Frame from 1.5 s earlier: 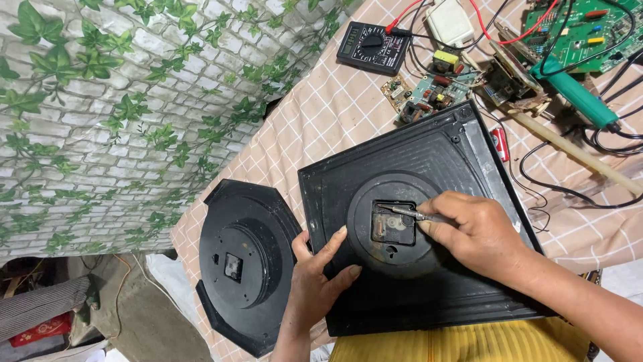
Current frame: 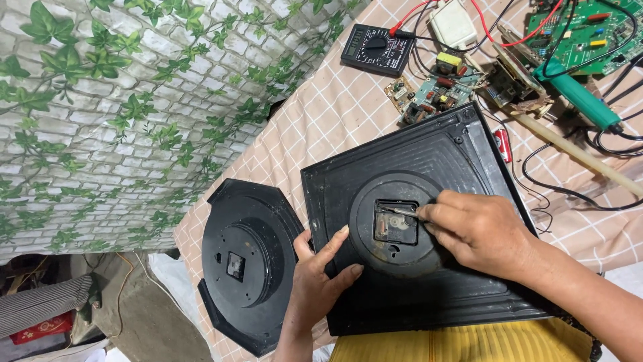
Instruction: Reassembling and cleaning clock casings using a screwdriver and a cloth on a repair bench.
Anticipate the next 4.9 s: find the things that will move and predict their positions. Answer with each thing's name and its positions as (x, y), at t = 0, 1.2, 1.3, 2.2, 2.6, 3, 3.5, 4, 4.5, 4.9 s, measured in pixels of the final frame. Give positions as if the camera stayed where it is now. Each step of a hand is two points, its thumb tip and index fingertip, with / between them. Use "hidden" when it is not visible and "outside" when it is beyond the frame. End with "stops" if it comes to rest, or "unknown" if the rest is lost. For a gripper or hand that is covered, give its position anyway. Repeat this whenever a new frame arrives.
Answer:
square black clock casing: (410, 223) (409, 223) (409, 224) (409, 222) (383, 232) (374, 227) (383, 228) (387, 228) (387, 228) (395, 222)
clear-handled screwdriver: (418, 215) (421, 205) (421, 205) (504, 206) (488, 196) (496, 210) (478, 236) (480, 240) (477, 248) (479, 253)
left hand: (358, 267)/(345, 231) (357, 268)/(345, 232) (358, 268)/(345, 232) (339, 270)/(318, 228) (299, 295)/(269, 234) (300, 284)/(289, 235) (311, 306)/(278, 264) (314, 306)/(284, 266) (312, 299)/(279, 265) (317, 277)/(309, 227)
right hand: (432, 225)/(420, 213) (428, 213)/(424, 212) (427, 214)/(423, 211) (525, 227)/(520, 226) (500, 216)/(493, 214) (506, 228)/(505, 210) (510, 259)/(507, 238) (511, 268)/(503, 246) (510, 272)/(498, 253) (503, 280)/(498, 260)

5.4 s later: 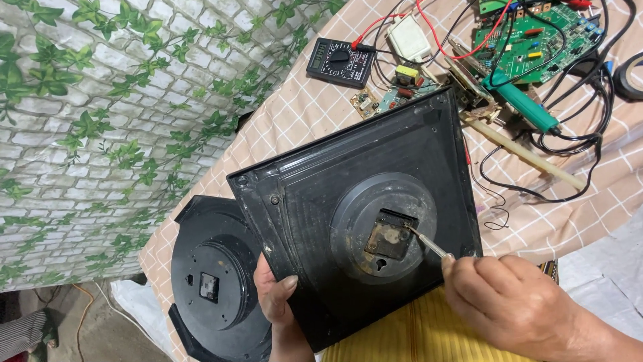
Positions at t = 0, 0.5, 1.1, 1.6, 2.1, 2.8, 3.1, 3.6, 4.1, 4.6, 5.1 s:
square black clock casing: (369, 223) (368, 224) (368, 219) (370, 214) (372, 212) (374, 209) (378, 208) (378, 209) (369, 220) (365, 228) (366, 228)
clear-handled screwdriver: (438, 250) (453, 246) (444, 248) (433, 247) (446, 238) (454, 231) (496, 200) (474, 199) (464, 214) (468, 245) (460, 279)
left hand: (294, 278)/(281, 235) (293, 279)/(276, 240) (289, 272)/(280, 231) (290, 264)/(286, 226) (293, 259)/(289, 220) (291, 249)/(290, 215) (293, 239)/(294, 210) (288, 232)/(291, 206) (274, 232)/(275, 209) (282, 220)/(288, 201) (283, 207)/(294, 193)
right hand: (447, 265)/(455, 275) (476, 266)/(476, 260) (465, 261)/(462, 261) (442, 261)/(450, 272) (472, 250)/(465, 244) (474, 242)/(470, 233) (502, 218)/(504, 203) (490, 214)/(487, 210) (482, 226)/(476, 223) (479, 258)/(471, 243) (473, 289)/(460, 279)

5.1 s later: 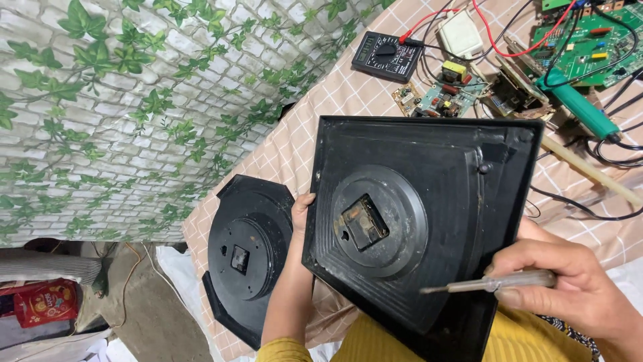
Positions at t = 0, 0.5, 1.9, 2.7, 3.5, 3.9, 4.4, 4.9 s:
square black clock casing: (397, 223) (402, 190) (383, 196) (372, 195) (373, 197) (376, 195) (383, 198) (392, 199)
clear-handled screwdriver: (489, 284) (466, 282) (406, 336) (428, 307) (416, 276) (411, 274) (415, 274) (424, 280)
left hand: (317, 195)/(329, 183) (260, 206)/(308, 167) (288, 219)/(302, 189) (282, 232)/(293, 210) (280, 228)/(288, 209) (283, 226)/(289, 206) (285, 221)/(294, 201) (295, 228)/(306, 211)
right hand: (503, 296)/(490, 284) (478, 296)/(474, 278) (422, 342)/(413, 334) (435, 314)/(431, 306) (441, 299)/(437, 282) (433, 293)/(427, 279) (434, 286)/(432, 282) (458, 296)/(448, 293)

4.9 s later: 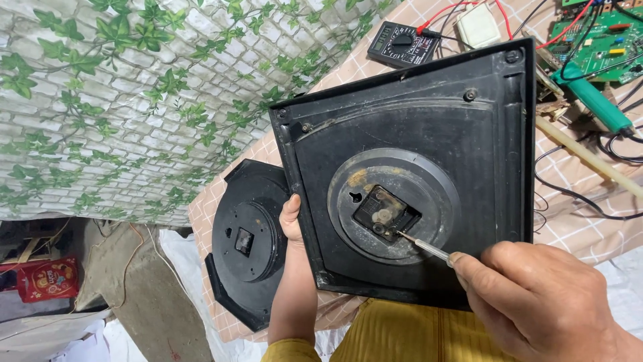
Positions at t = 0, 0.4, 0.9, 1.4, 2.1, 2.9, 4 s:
square black clock casing: (402, 187) (404, 186) (408, 188) (411, 191) (411, 191) (408, 189) (495, 122)
clear-handled screwdriver: (438, 252) (432, 252) (431, 252) (432, 254) (437, 259) (475, 244) outside
left hand: (303, 211)/(315, 194) (298, 208)/(312, 194) (299, 196)/(317, 183) (301, 194)/(322, 182) (305, 197)/(322, 185) (307, 192)/(323, 182) (452, 252)/(445, 180)
right hand: (472, 268)/(462, 265) (467, 267)/(452, 260) (462, 263)/(448, 258) (454, 265)/(445, 257) (473, 266)/(454, 267) (495, 264)/(487, 246) outside/(610, 112)

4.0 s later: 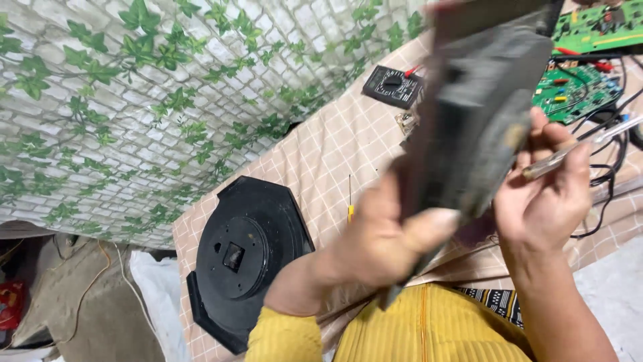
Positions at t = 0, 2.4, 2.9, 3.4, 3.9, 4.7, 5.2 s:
square black clock casing: (472, 131) (391, 209) (399, 212) (409, 206) (419, 197) (424, 190) (424, 190)
clear-handled screwdriver: (578, 147) (590, 215) (497, 199) (504, 225) (501, 233) (494, 232) (496, 228)
left hand: (447, 215)/(438, 168) (314, 208)/(325, 200) (319, 197)/(326, 184) (339, 161)/(348, 155) (379, 181)/(356, 129) (391, 178)/(375, 126) (390, 189)/(383, 134)
right hand: (586, 147)/(551, 132) (578, 234)/(553, 232) (489, 215)/(482, 208) (468, 243)/(480, 217) (464, 244)/(479, 232) (463, 238)/(472, 228) (469, 234)/(473, 230)

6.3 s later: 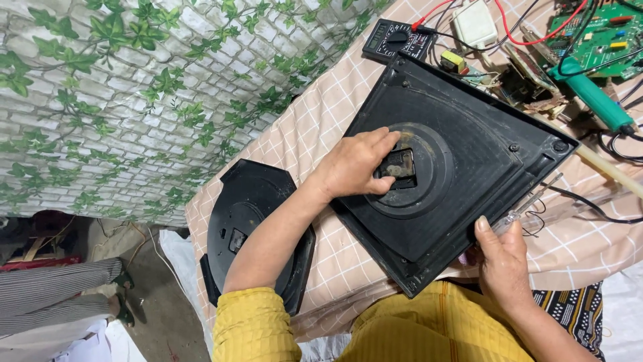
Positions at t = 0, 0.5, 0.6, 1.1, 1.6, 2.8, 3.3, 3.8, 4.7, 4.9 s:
square black clock casing: (428, 172) (428, 174) (428, 173) (430, 173) (428, 173) (425, 173) (419, 170) (417, 166) stops
clear-handled screwdriver: (513, 213) (515, 214) (518, 214) (517, 215) (521, 209) (513, 199) (511, 201) (492, 209) (418, 188) (409, 185)
left hand: (390, 180)/(397, 134) (394, 183)/(401, 136) (399, 183)/(400, 136) (401, 180)/(400, 141) (387, 174)/(392, 140) (329, 239)/(320, 219) (335, 222)/(332, 218) (334, 216)/(329, 203) (378, 197)/(368, 174) (378, 197)/(369, 171)
right hand: (480, 220)/(486, 222) (481, 221)/(487, 221) (481, 221)/(487, 222) (483, 221)/(489, 221) (490, 217)/(497, 227) (488, 221)/(500, 238) (479, 224)/(480, 235) (481, 232)/(485, 248) (433, 199)/(439, 193) (421, 194)/(425, 186)

